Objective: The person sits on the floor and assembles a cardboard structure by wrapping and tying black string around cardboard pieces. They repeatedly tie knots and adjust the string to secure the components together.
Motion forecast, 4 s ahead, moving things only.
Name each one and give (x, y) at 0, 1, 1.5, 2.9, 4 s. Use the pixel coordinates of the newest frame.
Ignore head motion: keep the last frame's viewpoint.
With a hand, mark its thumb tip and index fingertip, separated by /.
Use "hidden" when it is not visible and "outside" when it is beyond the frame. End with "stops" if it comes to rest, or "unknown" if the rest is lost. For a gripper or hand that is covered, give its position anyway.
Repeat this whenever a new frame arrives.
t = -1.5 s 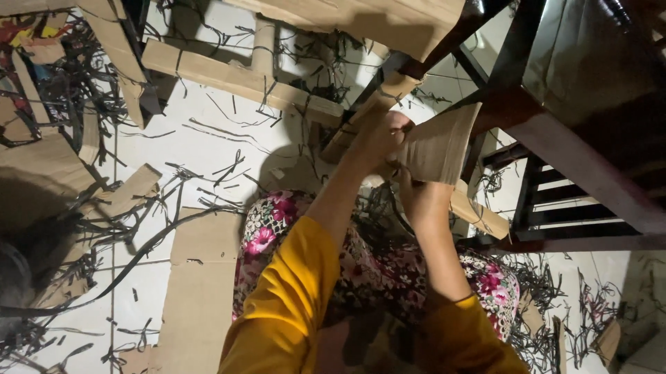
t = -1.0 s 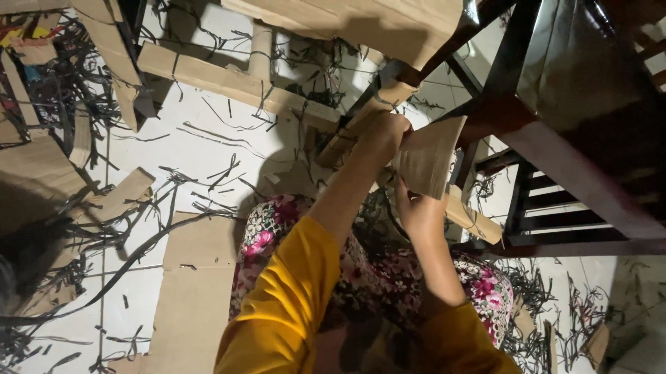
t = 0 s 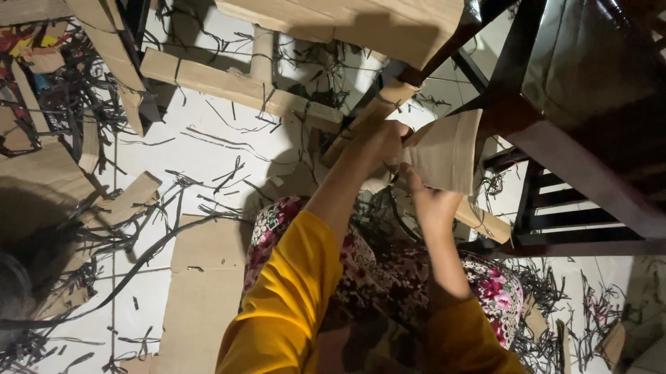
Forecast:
folded brown cardboard sleeve: (440, 152) (448, 148) (448, 139) (436, 146) (439, 141)
left hand: (395, 162)/(403, 146) (406, 168)/(413, 136) (407, 149)/(426, 105) (399, 141)/(398, 124) (399, 136)/(405, 136)
right hand: (407, 165)/(433, 149) (411, 159)/(436, 155) (422, 160)/(421, 179) (401, 161)/(412, 180) (406, 165)/(418, 189)

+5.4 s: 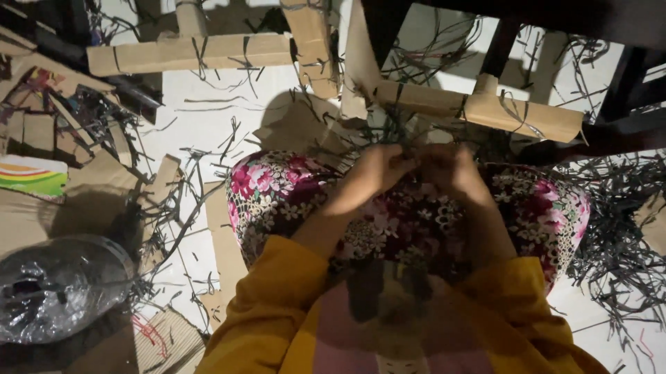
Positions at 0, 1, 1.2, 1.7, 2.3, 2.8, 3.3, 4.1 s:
length of black plastic string: (410, 158) (411, 155) (423, 152) (443, 139) (437, 138) (439, 138) (436, 141) (426, 140)
left hand: (415, 162)/(406, 161) (407, 168)/(410, 155) (415, 161)/(425, 159) (451, 146)/(450, 135) (444, 142)/(438, 130) (445, 145)/(434, 144) (441, 147)/(438, 143) (434, 153)/(435, 155)
right hand: (421, 167)/(411, 164) (426, 148)/(417, 139) (438, 150)/(426, 143) (435, 150)/(440, 138) (446, 147)/(441, 137) (452, 144)/(443, 136) (437, 142)/(440, 135) (431, 143)/(429, 139)

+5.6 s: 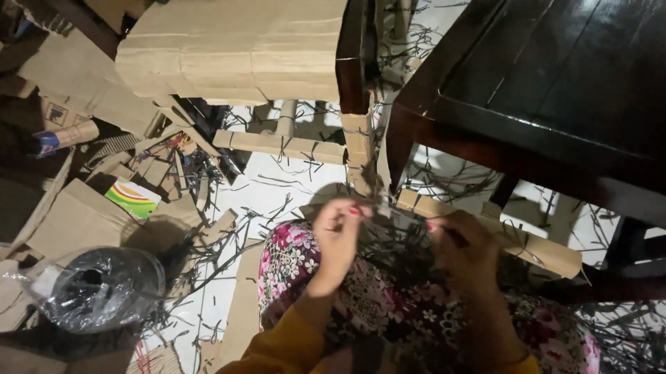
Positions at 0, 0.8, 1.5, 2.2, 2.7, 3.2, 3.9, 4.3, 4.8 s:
folded brown cardboard sleeve: (384, 166) (398, 162) (392, 171) stops
length of black plastic string: (400, 214) (470, 192) (469, 197) (427, 219) (426, 228) (411, 237) (420, 242) (435, 257) (400, 240)
left hand: (356, 206)/(356, 204) (415, 176)/(386, 143) (401, 196)/(379, 192) (418, 211)/(425, 198) (426, 227)/(431, 216) (418, 234)/(427, 236) (417, 283)/(406, 238) (412, 267)/(424, 268) (366, 242)/(376, 241)
right hand: (429, 226)/(428, 220) (476, 196)/(476, 199) (484, 205)/(483, 208) (439, 226)/(440, 221) (429, 226)/(435, 217) (415, 233)/(415, 225) (430, 228)/(432, 229) (469, 222)/(459, 224) (422, 248)/(424, 245)

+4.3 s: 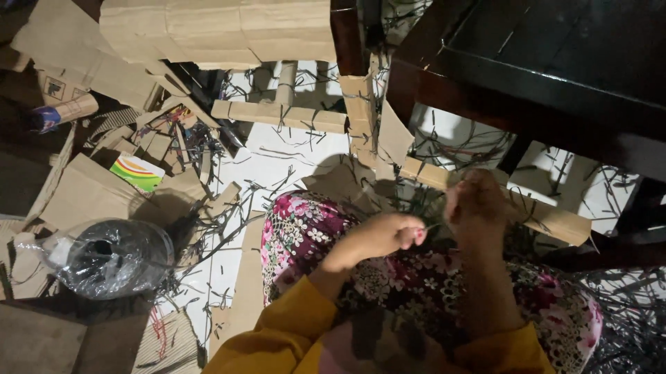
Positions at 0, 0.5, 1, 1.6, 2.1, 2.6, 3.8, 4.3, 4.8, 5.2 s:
length of black plastic string: (435, 224) (400, 208) (422, 201) (412, 195) (409, 187) (421, 168) (444, 144) (426, 139) (425, 129) (431, 133)
left hand: (412, 235)/(424, 236) (366, 211)/(376, 210) (417, 202)/(416, 191) (406, 185)/(408, 187) (409, 188)/(409, 184) (377, 162)/(365, 148) (404, 152)/(378, 126) (405, 153)/(376, 133) (406, 154)/(378, 138) (403, 156)/(380, 138)
right hand: (470, 188)/(460, 190) (421, 215)/(424, 213) (426, 210)/(431, 206) (420, 207)/(423, 202) (411, 196)/(413, 192) (458, 174)/(456, 174) (463, 142)/(461, 136) (437, 134)/(436, 125) (428, 128)/(425, 122) (419, 131)/(417, 121)

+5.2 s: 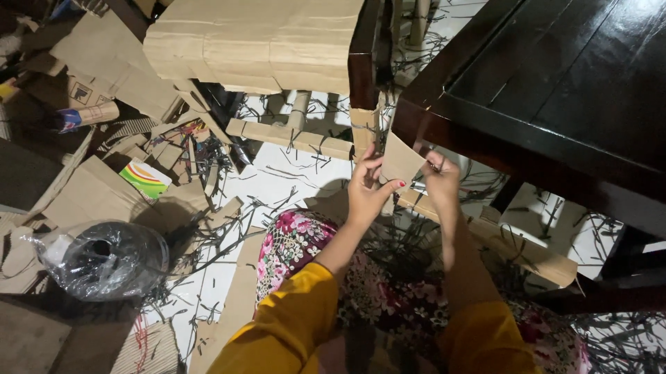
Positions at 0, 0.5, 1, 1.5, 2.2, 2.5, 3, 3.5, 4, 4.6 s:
length of black plastic string: (431, 164) (431, 166) (428, 165) (432, 165) (431, 161) (428, 162) (436, 165) (448, 168) (426, 162) (418, 166)
left hand: (403, 182)/(383, 163) (401, 182)/(381, 165) (404, 181)/(380, 165) (403, 183)/(376, 167) (405, 183)/(369, 164) (404, 184)/(365, 163) (406, 186)/(377, 159) (404, 186)/(390, 159) (406, 188)/(380, 168) (376, 165)/(358, 146)
right hand: (420, 162)/(419, 152) (423, 164)/(432, 147) (430, 165)/(435, 154) (428, 157)/(428, 152) (430, 160)/(425, 156) (421, 161)/(418, 158) (450, 170)/(465, 162) (462, 167)/(471, 166) (436, 162)/(435, 156) (424, 163)/(437, 145)

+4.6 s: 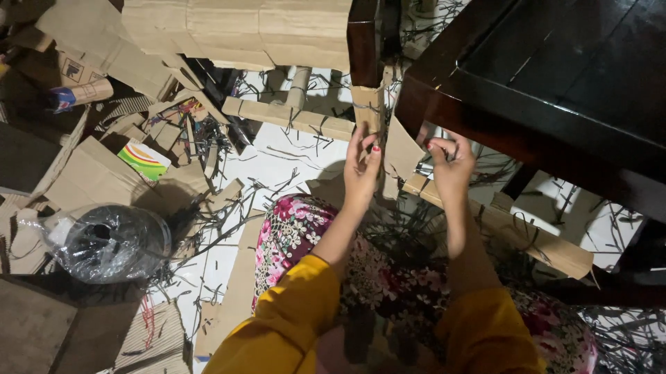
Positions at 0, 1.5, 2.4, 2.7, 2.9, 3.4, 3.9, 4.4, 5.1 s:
length of black plastic string: (425, 149) (411, 174) (384, 159) (377, 160) (379, 161) (386, 166) (382, 150) (390, 156) (385, 153)
left hand: (378, 149)/(360, 128) (409, 169)/(405, 161) (400, 161)/(400, 151) (391, 160)/(400, 157) (395, 163)/(401, 158) (390, 160)/(396, 155) (385, 160)/(386, 142) (385, 159)/(389, 143) (388, 151)/(379, 134)
right hand: (431, 146)/(446, 125) (412, 186)/(410, 185) (386, 168)/(378, 166) (381, 163)/(372, 157) (382, 162)/(373, 155) (387, 163)/(385, 155) (392, 163)/(387, 158) (392, 164)/(389, 163) (388, 162)/(379, 161)

